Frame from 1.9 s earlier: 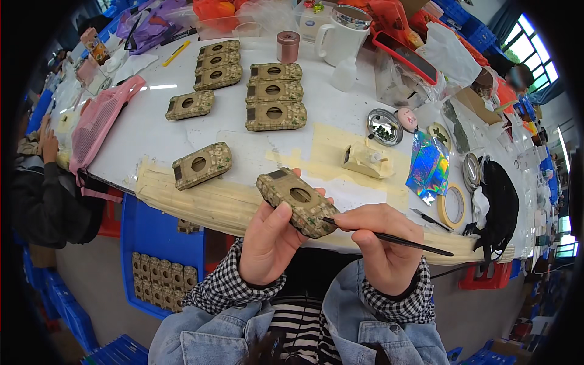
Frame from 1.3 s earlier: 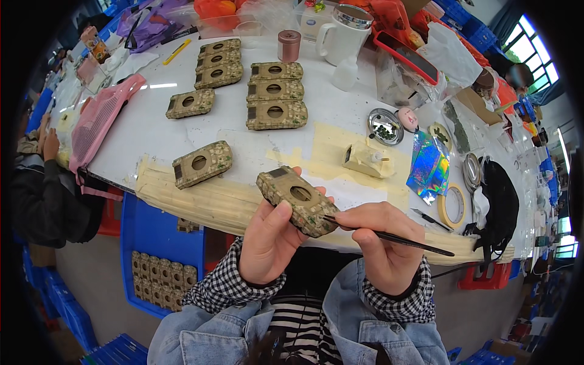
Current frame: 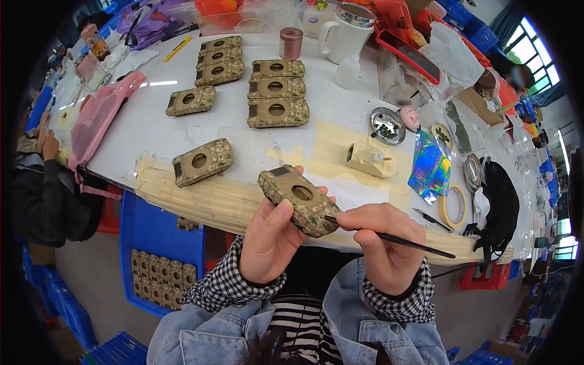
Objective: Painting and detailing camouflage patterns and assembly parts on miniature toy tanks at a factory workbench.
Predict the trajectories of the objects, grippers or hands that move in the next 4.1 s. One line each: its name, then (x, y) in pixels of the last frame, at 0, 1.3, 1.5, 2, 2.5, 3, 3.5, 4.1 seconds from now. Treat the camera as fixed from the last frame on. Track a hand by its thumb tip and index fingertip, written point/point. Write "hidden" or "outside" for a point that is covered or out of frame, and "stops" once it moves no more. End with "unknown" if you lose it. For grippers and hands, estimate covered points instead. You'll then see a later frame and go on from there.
camouflage toy tank hull: hidden (305, 201) (306, 201) (306, 198) (313, 202) (324, 211) (326, 211) (315, 209)
black tweezers: hidden (405, 235) (420, 223) (411, 185) (423, 188) (393, 220) (391, 221) (430, 193)
thin glue applicator stick: (385, 158) (385, 158) (385, 158) (385, 158) (397, 161) (351, 215) (350, 214) (391, 167)

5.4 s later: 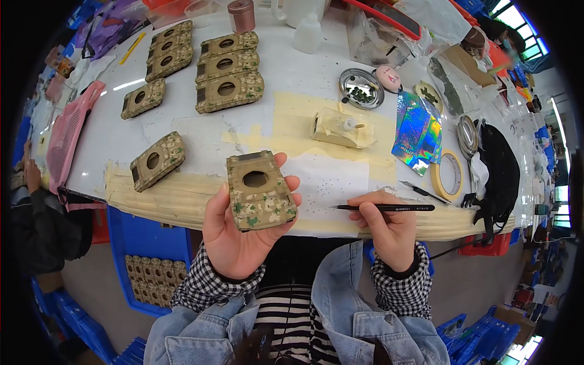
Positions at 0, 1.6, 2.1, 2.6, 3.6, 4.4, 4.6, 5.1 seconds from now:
camouflage toy tank hull: hidden hidden hidden (259, 190) (299, 199) stops
black tweezers: (385, 207) (383, 208) (383, 208) (383, 208) (380, 259) (372, 261) stops
right hand: (362, 205)/(353, 203) (361, 206)/(353, 205) (361, 206)/(352, 204) (361, 205)/(353, 205) (328, 259)/(330, 226) (320, 258)/(320, 226) stops

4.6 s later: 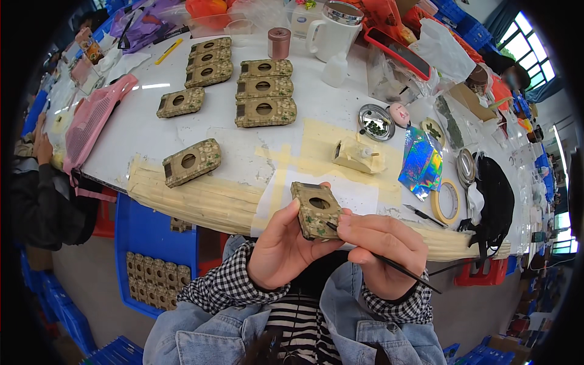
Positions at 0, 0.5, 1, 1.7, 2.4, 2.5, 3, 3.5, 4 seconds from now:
black tweezers: (383, 258) (386, 258) (406, 241) (430, 218) (402, 175) (415, 181) (392, 214) (388, 212) (403, 204)
thin glue applicator stick: (373, 155) (373, 155) (373, 155) (373, 155) (378, 152) (386, 153) (353, 209) (349, 207) (367, 196)

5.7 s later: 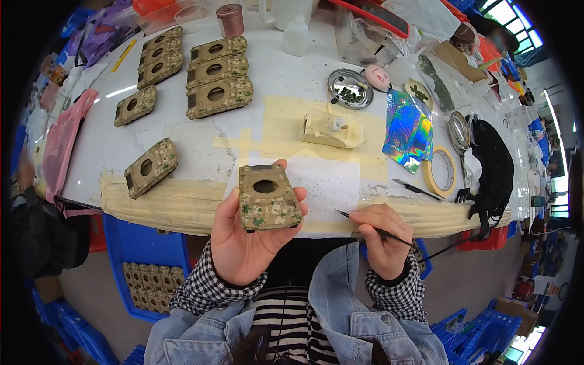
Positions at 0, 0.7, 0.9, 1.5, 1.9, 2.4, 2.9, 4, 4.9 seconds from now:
camouflage toy tank hull: hidden (268, 196) (268, 197) hidden hidden hidden hidden (274, 204) (280, 240)
black tweezers: (378, 230) (378, 229) (378, 229) (384, 221) (384, 221) (384, 220) (384, 220) (389, 219) (376, 253)
right hand: (356, 225)/(356, 215) (357, 224)/(356, 214) (357, 224)/(356, 214) (363, 215)/(359, 210) unknown

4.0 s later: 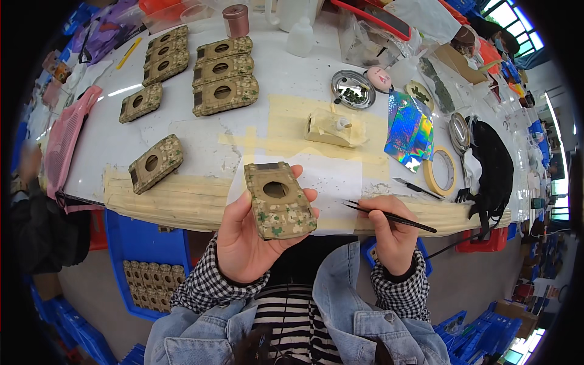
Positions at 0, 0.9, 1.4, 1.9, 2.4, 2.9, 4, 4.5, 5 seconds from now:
camouflage toy tank hull: (279, 200) (286, 234) (289, 238) (292, 238) (295, 245) (295, 249) (298, 252) (301, 257) (299, 258)
black tweezers: (391, 216) (378, 248) (375, 247) (373, 249) (399, 234) (390, 241) (389, 242) (403, 217) (396, 238)
left hand: (241, 187)/(290, 168) (252, 214)/(316, 181) (251, 229)/(321, 191) (256, 229)/(318, 193) (262, 239)/(316, 185) (257, 249)/(321, 197) (261, 256)/(318, 193) (271, 263)/(321, 197) (271, 270)/(319, 195)
right hand: (368, 213)/(365, 203) (352, 236)/(354, 217) (349, 235)/(351, 216) (348, 237)/(349, 219) (368, 242)/(373, 209) (358, 242)/(365, 212) (357, 241)/(362, 212) (397, 220)/(375, 200) (368, 237)/(368, 211)

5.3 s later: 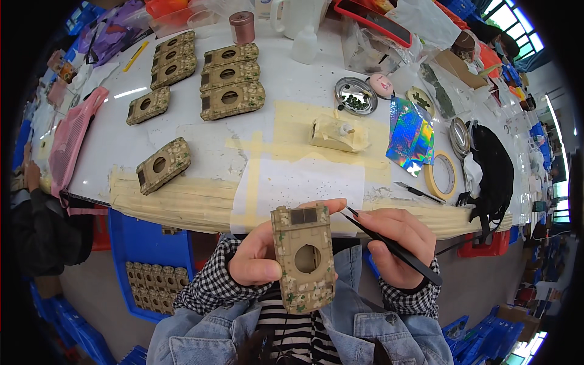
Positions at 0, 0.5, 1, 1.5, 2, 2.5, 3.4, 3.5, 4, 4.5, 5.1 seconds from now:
camouflage toy tank hull: (304, 259) (306, 265) (311, 267) (311, 267) (310, 265) (302, 235) (304, 214) (304, 210) stops
black tweezers: (392, 245) (404, 214) (412, 215) (412, 216) (411, 217) (415, 217) (389, 240) (388, 240) (388, 236) stops
left hand: (276, 268)/(321, 199) (278, 276)/(325, 208) (288, 290)/(331, 213) (291, 290)/(329, 208) (291, 286)/(329, 207) (276, 230)/(323, 190) unknown
right hand: (366, 242)/(366, 216) (411, 210)/(378, 201) (414, 207)/(381, 207) (410, 209)/(378, 208) (408, 210)/(376, 209) (419, 214)/(380, 213) (368, 240)/(342, 224) stops

